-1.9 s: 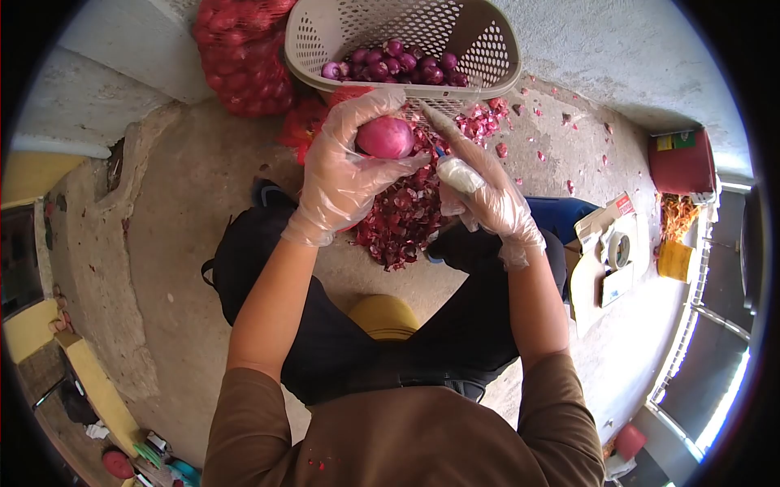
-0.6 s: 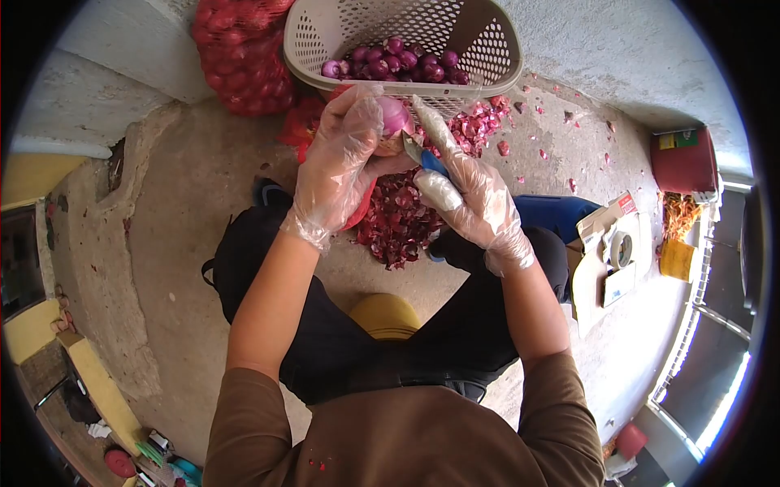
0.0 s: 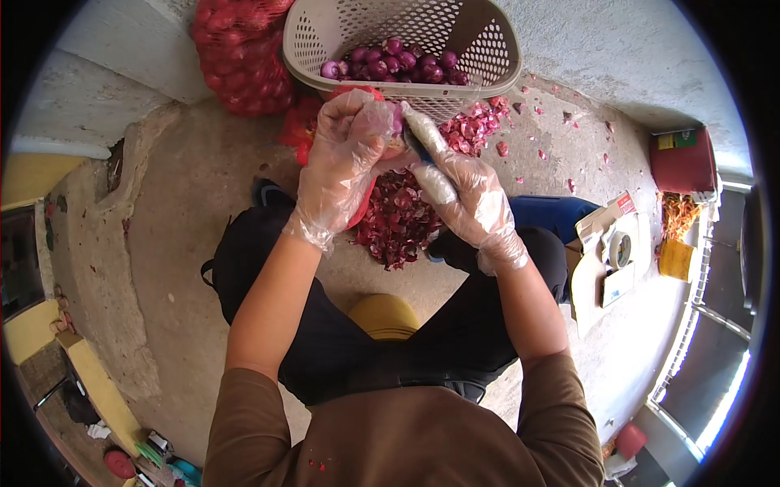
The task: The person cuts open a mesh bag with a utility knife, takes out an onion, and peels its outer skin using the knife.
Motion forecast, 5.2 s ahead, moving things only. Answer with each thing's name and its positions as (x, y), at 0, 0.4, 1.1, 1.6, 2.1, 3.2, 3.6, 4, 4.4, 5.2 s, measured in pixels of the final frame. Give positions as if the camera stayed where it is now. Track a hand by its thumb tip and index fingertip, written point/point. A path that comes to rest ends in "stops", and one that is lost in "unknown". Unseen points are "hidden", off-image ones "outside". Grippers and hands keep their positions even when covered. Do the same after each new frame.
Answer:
red onion: (383, 127) (387, 124) (378, 135) (372, 128) (384, 137) (380, 138) (383, 139) (395, 143) (387, 137) (386, 133)
blue utility knife: (417, 146) (434, 156) (466, 126) (422, 157) (430, 152) (421, 158) (417, 159) (437, 140) (424, 157) (411, 176)
left hand: (379, 137)/(368, 100) (375, 135)/(369, 91) (349, 124)/(385, 99) (343, 114)/(366, 89) (357, 115)/(386, 92) (357, 132)/(370, 101) (363, 131)/(378, 101) (362, 123)/(389, 97) (363, 124)/(381, 90) (362, 131)/(371, 104)
right hand: (423, 171)/(418, 113) (430, 172)/(450, 98) (456, 146)/(456, 98) (420, 174)/(429, 116) (425, 172)/(423, 115) (416, 170)/(424, 105) (413, 182)/(412, 118) (433, 165)/(429, 110) (417, 177)/(429, 105) (405, 200)/(405, 125)

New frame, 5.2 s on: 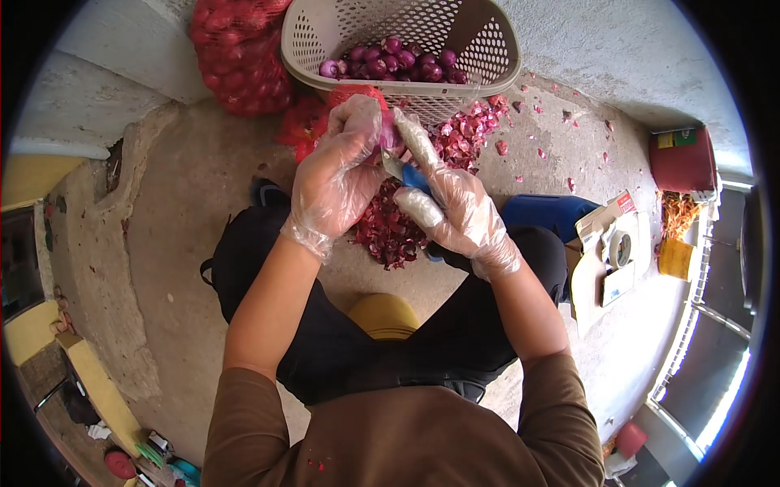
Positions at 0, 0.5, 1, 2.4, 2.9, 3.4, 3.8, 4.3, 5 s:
red onion: (385, 133) (377, 132) (389, 138) (372, 142) stops
blue utility knife: (411, 175) (409, 168) (432, 142) (425, 163) (413, 174) (411, 167) (434, 151) (413, 167) (419, 168)
left hand: (360, 130)/(369, 103) (361, 130)/(369, 102) (355, 130)/(371, 102) (335, 129)/(357, 91) (351, 135)/(341, 96) (353, 137)/(342, 96) (344, 153)/(339, 96) (393, 174)/(353, 115) (391, 174)/(357, 115)
right hand: (404, 199)/(404, 125) (405, 191)/(399, 128) (428, 167)/(425, 107) (413, 183)/(414, 116) (406, 199)/(401, 126) (411, 192)/(402, 127) (427, 174)/(422, 125) (413, 187)/(403, 135) (423, 188)/(403, 130)

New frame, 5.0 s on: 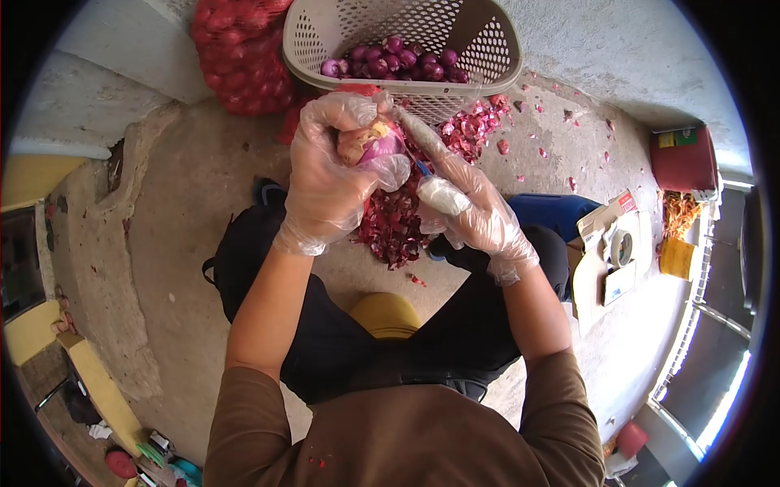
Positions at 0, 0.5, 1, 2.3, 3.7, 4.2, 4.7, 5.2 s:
red onion: (369, 142) (373, 144) (371, 137) (379, 147) (383, 136) stops
blue utility knife: (422, 167) (421, 154) (411, 167) (428, 155) (417, 160) (423, 161) (438, 143) (421, 163)
left hand: (394, 173)/(360, 114) (396, 174)/(359, 121) (340, 138)/(342, 114) (375, 167)/(365, 102) (354, 130)/(368, 91) (366, 129)/(372, 95) (369, 130)/(374, 104) (367, 126)/(368, 100)
right hand: (426, 186)/(406, 130) (424, 178)/(409, 127) (415, 188)/(411, 119) (425, 177)/(414, 123) (418, 184)/(411, 120) (423, 181)/(426, 111) (435, 164)/(428, 109) (418, 184)/(422, 112)

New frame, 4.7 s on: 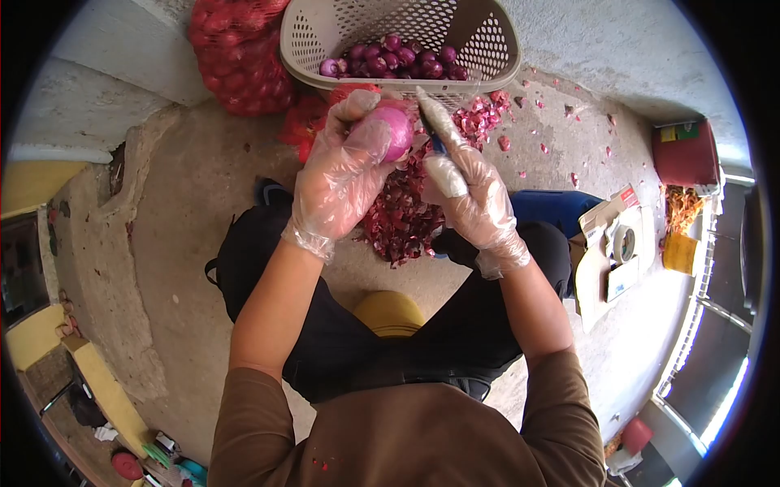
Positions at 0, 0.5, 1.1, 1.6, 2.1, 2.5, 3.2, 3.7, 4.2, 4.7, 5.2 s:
blue utility knife: (435, 141) (418, 161) (418, 152) (420, 163) (413, 161) (438, 146) (419, 158) (436, 142) (427, 158) (457, 131) (427, 165)
left hand: (365, 130)/(370, 103) (364, 126)/(364, 99) (365, 130)/(369, 102) (349, 122)/(379, 88) (346, 129)/(383, 91) (346, 124)/(382, 89) (381, 141)/(380, 94) (378, 139)/(381, 95) (381, 147)/(382, 94) (343, 112)/(375, 100) (363, 126)/(383, 91)
right hand: (432, 163)/(425, 107) (416, 183)/(419, 111) (418, 175)/(412, 113) (419, 184)/(420, 110) (414, 183)/(403, 121) (431, 169)/(427, 109) (418, 183)/(412, 120) (432, 164)/(429, 108) (424, 180)/(418, 118) (453, 146)/(450, 94) (427, 186)/(429, 107)

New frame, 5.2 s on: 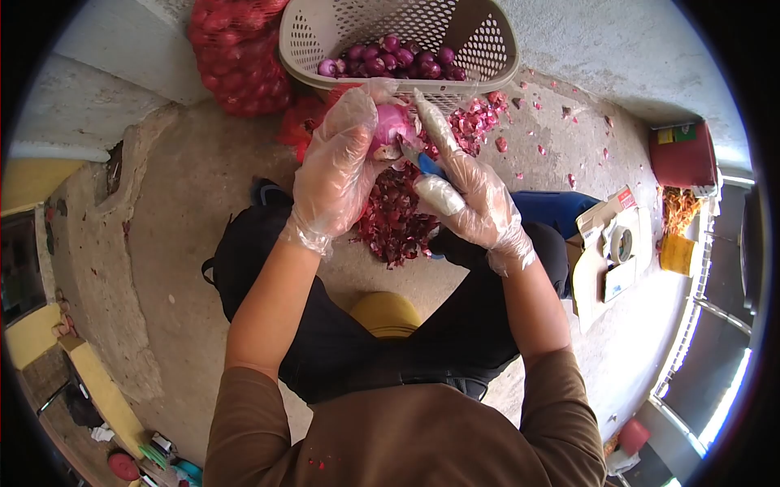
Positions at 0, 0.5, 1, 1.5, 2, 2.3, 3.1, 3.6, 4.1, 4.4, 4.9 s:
red onion: (389, 130) (392, 137) (389, 135) (380, 142) (382, 143) (382, 144) (385, 150) (377, 134) (383, 139) stops
blue utility knife: (425, 163) (424, 154) (435, 158) (428, 155) (443, 138) (444, 143) (435, 150) (447, 146) (441, 152) (431, 157) (427, 160)
left hand: (362, 123)/(383, 89) (377, 131)/(396, 111) (384, 144)/(386, 92) (409, 165)/(386, 96) (400, 172)/(384, 96) (407, 170)/(387, 95) (404, 180)/(394, 100) (346, 124)/(386, 100) (359, 124)/(381, 93) (353, 121)/(374, 92) (365, 139)/(375, 99)
right hand: (426, 184)/(428, 106) (426, 180)/(413, 122) (436, 176)/(434, 101) (432, 179)/(416, 131) (442, 154)/(432, 109) (446, 160)/(438, 107) (440, 167)/(421, 123) (448, 165)/(435, 110) (439, 172)/(428, 112) (429, 176)/(422, 114) (425, 176)/(421, 113)

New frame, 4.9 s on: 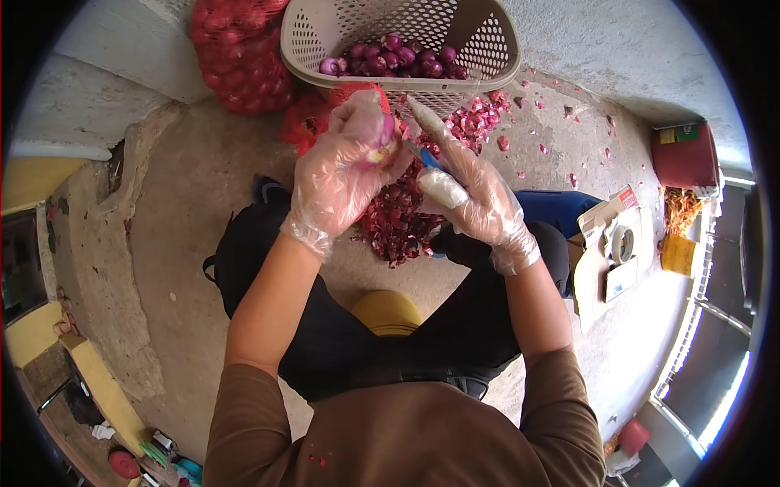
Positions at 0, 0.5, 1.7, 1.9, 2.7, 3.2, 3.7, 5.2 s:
red onion: (379, 139) (382, 136) (350, 144) (377, 144) (387, 154) (392, 153) (390, 145) (387, 141)
blue utility knife: (428, 158) (427, 157) (439, 172) (447, 160) (424, 172) (423, 163) (450, 143) (433, 142)
left hand: (366, 137)/(376, 97) (362, 134)/(376, 95) (393, 156)/(394, 131) (410, 168)/(389, 93) (414, 181)/(393, 91) (414, 181)/(395, 96) (412, 175)/(391, 95) (416, 166)/(382, 96)
right hand: (425, 175)/(422, 111) (430, 176)/(426, 109) (447, 181)/(432, 137) (450, 172)/(442, 122) (425, 194)/(409, 129) (430, 186)/(411, 132) (447, 162)/(434, 117) (434, 167)/(424, 114)

